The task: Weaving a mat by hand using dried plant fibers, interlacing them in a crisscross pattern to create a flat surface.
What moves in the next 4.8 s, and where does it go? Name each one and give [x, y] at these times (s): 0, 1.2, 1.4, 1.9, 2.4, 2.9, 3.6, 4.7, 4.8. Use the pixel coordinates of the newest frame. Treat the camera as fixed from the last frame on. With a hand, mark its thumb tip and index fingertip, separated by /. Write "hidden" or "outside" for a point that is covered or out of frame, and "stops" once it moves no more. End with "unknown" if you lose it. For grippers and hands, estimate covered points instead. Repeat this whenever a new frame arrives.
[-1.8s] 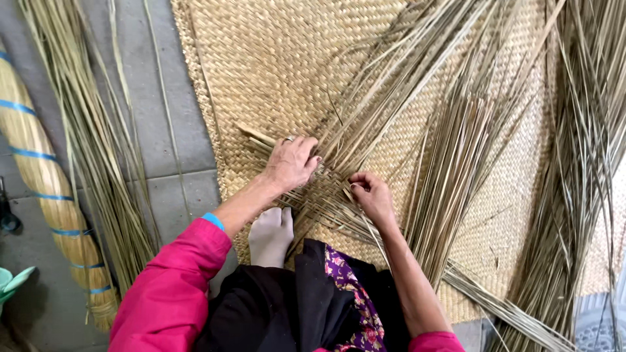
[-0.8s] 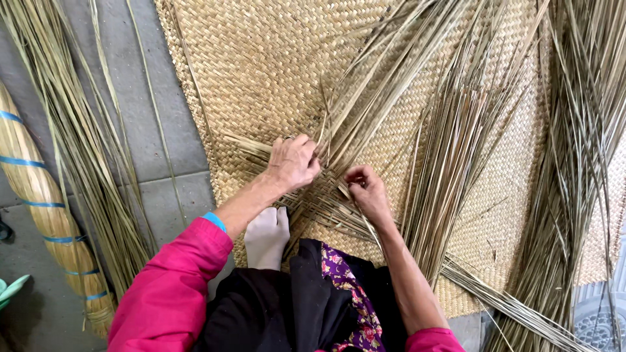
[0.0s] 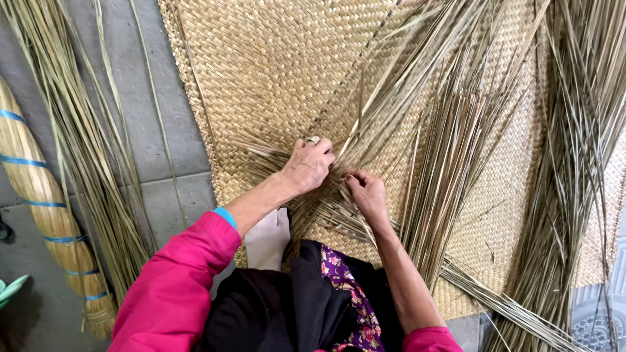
partly woven reed mat with long loose ends: [323, 194] [322, 193] [324, 193] [319, 190] [319, 185] [316, 187] [317, 189] [314, 181] [313, 181]
single dried reed strand: hidden hidden hidden hidden [477, 165] [475, 170] [415, 149] [332, 163] [328, 161]
left hand: [327, 168]/[326, 165] [326, 166]/[324, 164] [350, 168]/[348, 163] [353, 153]/[343, 155] [347, 133]/[346, 141] [347, 137]/[347, 142] [354, 139]/[354, 142] [301, 142]/[303, 140] [295, 142]/[298, 139]
right hand: [344, 181]/[342, 178] [331, 170]/[334, 166] [358, 144]/[355, 141] [469, 183]/[468, 184] [477, 167]/[475, 167] [472, 176]/[470, 174] [411, 157]/[405, 149] [352, 175]/[350, 170] [353, 177]/[351, 171]

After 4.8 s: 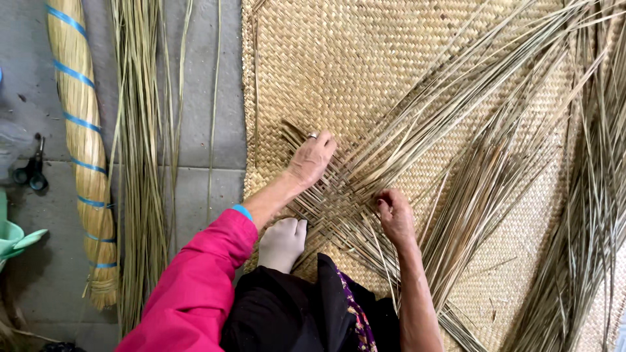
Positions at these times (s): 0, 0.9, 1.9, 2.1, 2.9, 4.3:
partly woven reed mat with long loose ends: [337, 198] [343, 205] [345, 202] [345, 203] [346, 210] [351, 214]
left hand: [329, 159]/[332, 156] [341, 174]/[339, 170] [346, 165]/[343, 166] [346, 173]/[346, 170] [350, 189]/[350, 187] [396, 181]/[399, 177]
right hand: [377, 203]/[376, 198] [374, 206]/[373, 203] [376, 206]/[372, 192] [376, 207]/[374, 193] [375, 191]/[380, 187] [455, 211]/[455, 209]

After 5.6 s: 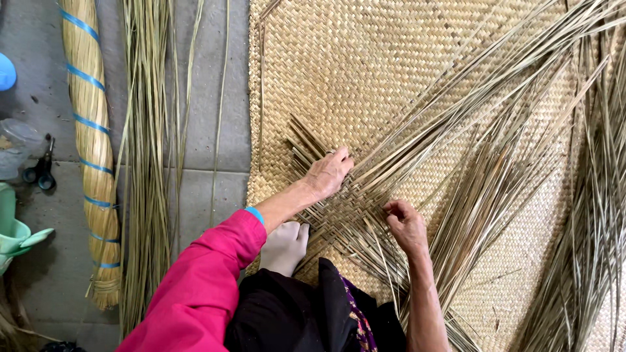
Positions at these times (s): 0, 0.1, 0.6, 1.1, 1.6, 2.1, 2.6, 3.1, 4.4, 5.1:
left hand: [343, 174]/[347, 173] [341, 175]/[345, 174] [351, 178]/[349, 177] [358, 184]/[354, 176] [359, 187]/[359, 183] [359, 184]/[359, 178] [364, 195]/[360, 189] [364, 200]/[373, 190] [394, 199]/[391, 194] [393, 201]/[388, 195]
right hand: [390, 219]/[384, 210] [389, 218]/[384, 209] [378, 210]/[378, 209] [387, 206]/[385, 207] [381, 209]/[381, 205] [379, 205]/[380, 194] [376, 197]/[376, 197] [376, 197]/[376, 204] [479, 227]/[479, 225] [476, 231]/[480, 223]

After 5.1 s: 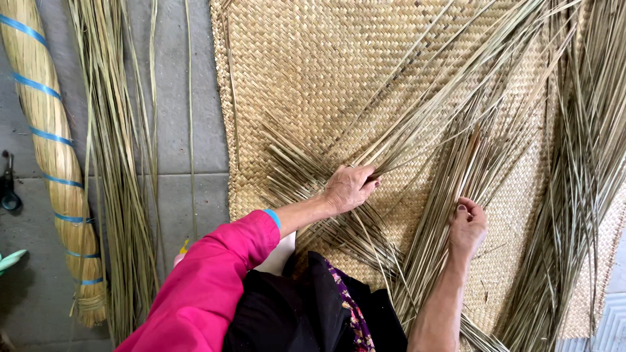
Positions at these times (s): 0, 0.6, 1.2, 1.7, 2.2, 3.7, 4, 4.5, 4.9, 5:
partly woven reed mat with long loose ends: [330, 205] [332, 206] [341, 207] [338, 208] [330, 192] [331, 193] [335, 199] stops
single dried reed strand: [460, 199] [464, 204] [478, 218] [377, 184] [348, 171] [350, 177] hidden hidden hidden hidden
left hand: [375, 186]/[371, 180] [377, 182]/[371, 178] [374, 178]/[374, 176] [372, 174]/[377, 165] [315, 134]/[321, 127] [330, 164]/[327, 165] [327, 165]/[338, 151] [347, 169]/[340, 162] stops
right hand: [459, 208]/[462, 200] [469, 206]/[465, 203] [479, 223]/[478, 222] [373, 192]/[370, 185] [374, 200]/[371, 196] [373, 200]/[371, 196] [366, 202]/[368, 193] [377, 191]/[376, 190] [368, 190]/[372, 192] [367, 191]/[372, 191]

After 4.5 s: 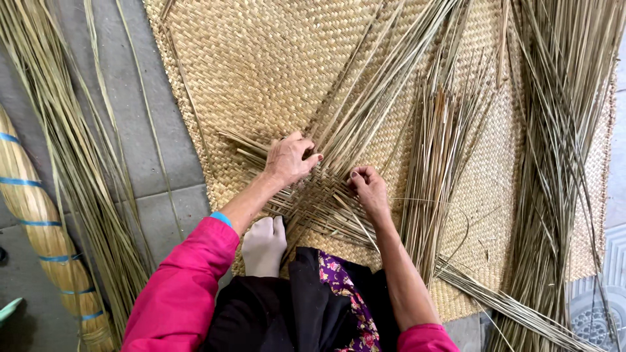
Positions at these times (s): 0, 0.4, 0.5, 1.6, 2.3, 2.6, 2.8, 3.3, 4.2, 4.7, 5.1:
left hand: [318, 158]/[311, 152] [317, 154]/[311, 154] [318, 153]/[312, 153] [306, 163]/[310, 154] [302, 171]/[309, 158] [310, 196]/[307, 179] [311, 205]/[308, 176] [314, 200]/[307, 176] [315, 199]/[307, 170] stops
right hand: [353, 173]/[353, 173] [345, 175]/[351, 175] [345, 176]/[350, 175] [374, 167]/[346, 165] [368, 176]/[351, 176] [319, 199]/[315, 187] [316, 199]/[315, 184] [315, 194]/[317, 178] [317, 196]/[315, 177] stops

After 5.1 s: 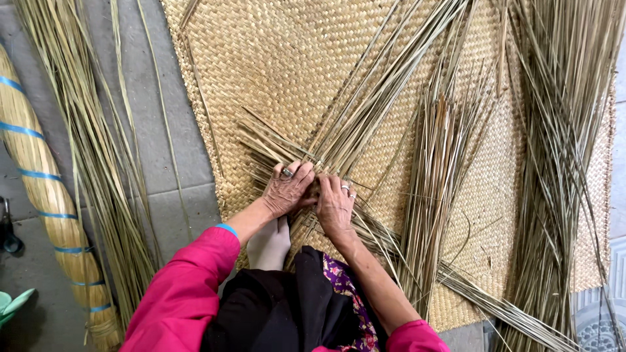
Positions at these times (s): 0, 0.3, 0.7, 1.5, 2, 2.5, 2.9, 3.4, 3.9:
left hand: [319, 200]/[312, 174] [317, 201]/[313, 168] [314, 200]/[311, 168] [317, 198]/[319, 169] [315, 198]/[318, 165] [293, 181]/[297, 164] [299, 189]/[305, 171] [300, 191]/[303, 164] [300, 186]/[303, 154]
right hand: [321, 196]/[319, 177] [325, 191]/[325, 174] [321, 188]/[323, 181] [324, 188]/[325, 176] [323, 186]/[324, 173] [316, 190]/[324, 175] [316, 191]/[319, 174] [305, 188]/[306, 168] [308, 185]/[309, 162]

